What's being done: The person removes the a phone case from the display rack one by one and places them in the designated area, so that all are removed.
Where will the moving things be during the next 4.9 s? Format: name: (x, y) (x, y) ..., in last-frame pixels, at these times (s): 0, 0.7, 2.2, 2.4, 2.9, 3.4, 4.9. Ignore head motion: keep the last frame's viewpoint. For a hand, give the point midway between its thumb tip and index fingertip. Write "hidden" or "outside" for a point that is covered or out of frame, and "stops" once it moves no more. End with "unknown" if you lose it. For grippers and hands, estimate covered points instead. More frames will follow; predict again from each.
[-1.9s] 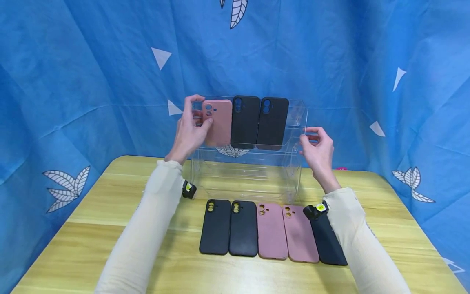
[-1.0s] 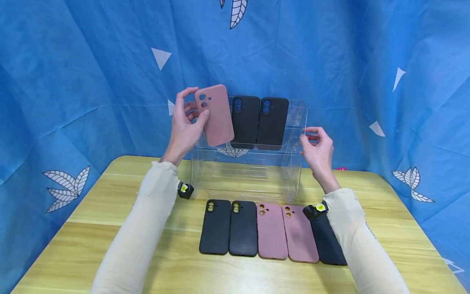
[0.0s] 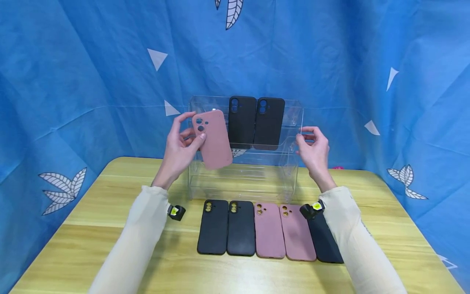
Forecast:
pink phone case: (213, 140) (212, 160) (192, 214) (188, 216) (184, 222) (186, 225) (185, 227)
left hand: (201, 124) (200, 143) (190, 190) (187, 193) (184, 199) (188, 203) (186, 205)

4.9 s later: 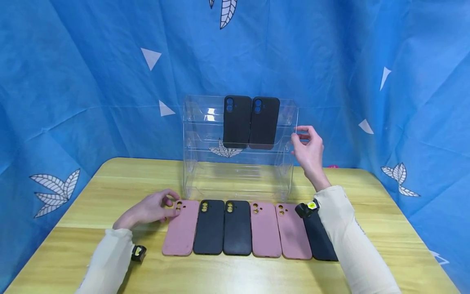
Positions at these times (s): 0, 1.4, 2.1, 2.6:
left hand: (182, 206) (195, 142) (213, 125) (219, 115)

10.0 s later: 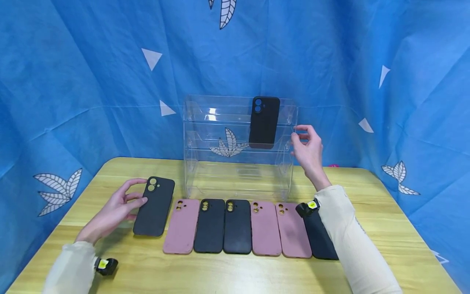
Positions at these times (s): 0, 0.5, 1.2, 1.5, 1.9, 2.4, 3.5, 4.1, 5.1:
black phone case: (154, 206) (150, 216) (152, 221) (153, 225) stops
left hand: (150, 188) (148, 197) (152, 203) (153, 207) (154, 211) (151, 205) (180, 168) (199, 157) (224, 134)

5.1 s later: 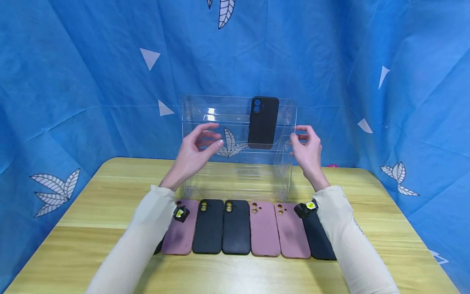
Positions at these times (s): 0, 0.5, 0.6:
left hand: (223, 134) (232, 127) (234, 125)

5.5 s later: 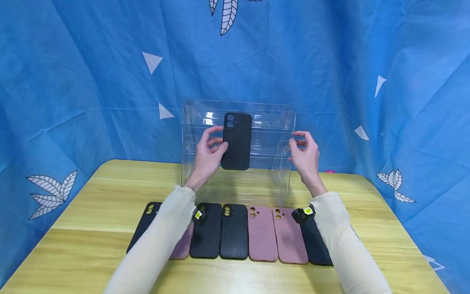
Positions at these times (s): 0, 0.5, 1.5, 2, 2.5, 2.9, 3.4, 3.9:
black phone case: (236, 141) (229, 148) (201, 161) (176, 174) (157, 184) (145, 196) (128, 210) (122, 223)
left hand: (227, 135) (218, 141) (190, 152) (167, 163) (148, 173) (137, 182) (124, 195) (121, 206)

